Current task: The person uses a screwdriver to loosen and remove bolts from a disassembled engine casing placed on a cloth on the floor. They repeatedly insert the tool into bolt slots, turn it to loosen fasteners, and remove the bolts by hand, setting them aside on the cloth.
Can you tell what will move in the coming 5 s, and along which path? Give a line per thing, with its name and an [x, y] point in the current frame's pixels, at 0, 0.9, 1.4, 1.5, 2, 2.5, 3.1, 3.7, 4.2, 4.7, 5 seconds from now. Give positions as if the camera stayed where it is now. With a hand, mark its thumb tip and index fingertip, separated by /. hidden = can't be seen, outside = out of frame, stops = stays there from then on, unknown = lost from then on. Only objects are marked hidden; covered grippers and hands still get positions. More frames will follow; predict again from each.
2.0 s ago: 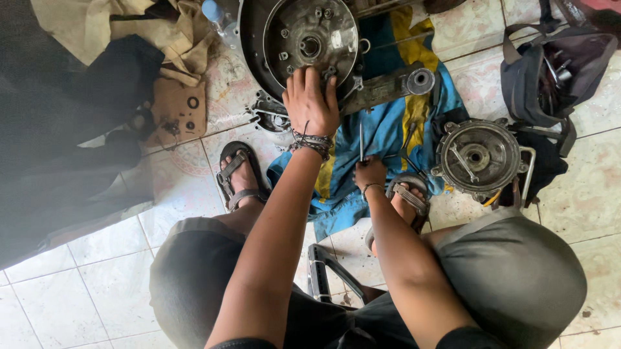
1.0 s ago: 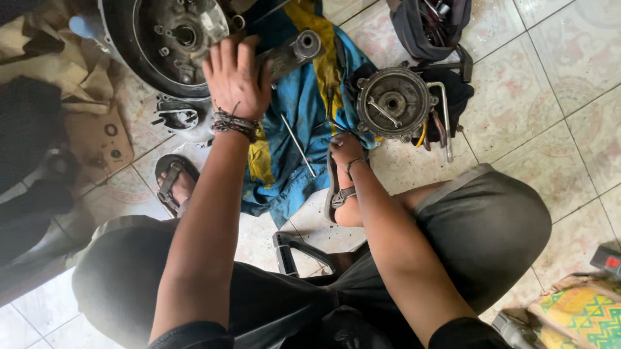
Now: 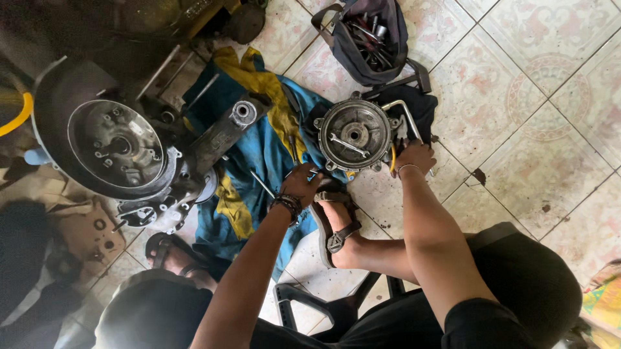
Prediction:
pliers with dark red handles: [403, 143] [337, 95] [264, 168] [265, 167] [264, 162] [276, 161] [269, 161] [274, 160] [277, 160] [267, 161] [271, 161]
left hand: [320, 174]/[315, 169] [199, 167]/[186, 169] [138, 168]/[111, 156] [140, 169]/[115, 154] [144, 163]/[130, 151] [147, 163]/[131, 154] stops
right hand: [406, 148]/[416, 147] [324, 118]/[329, 117] [253, 195]/[251, 192] [250, 195]/[252, 193] [244, 183]/[262, 194] [256, 182]/[274, 188] [245, 186]/[255, 192] [253, 186]/[272, 190] [257, 180]/[272, 188] [243, 188]/[263, 192] [250, 184]/[268, 196]

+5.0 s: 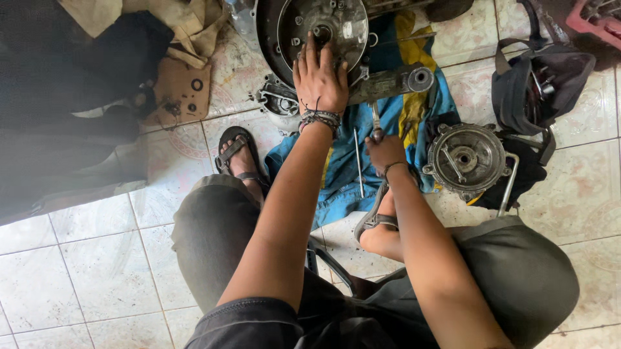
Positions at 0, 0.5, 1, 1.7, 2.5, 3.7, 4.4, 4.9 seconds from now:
right hand: [365, 137]/[371, 158] [368, 139]/[380, 152] [367, 136]/[372, 151] stops

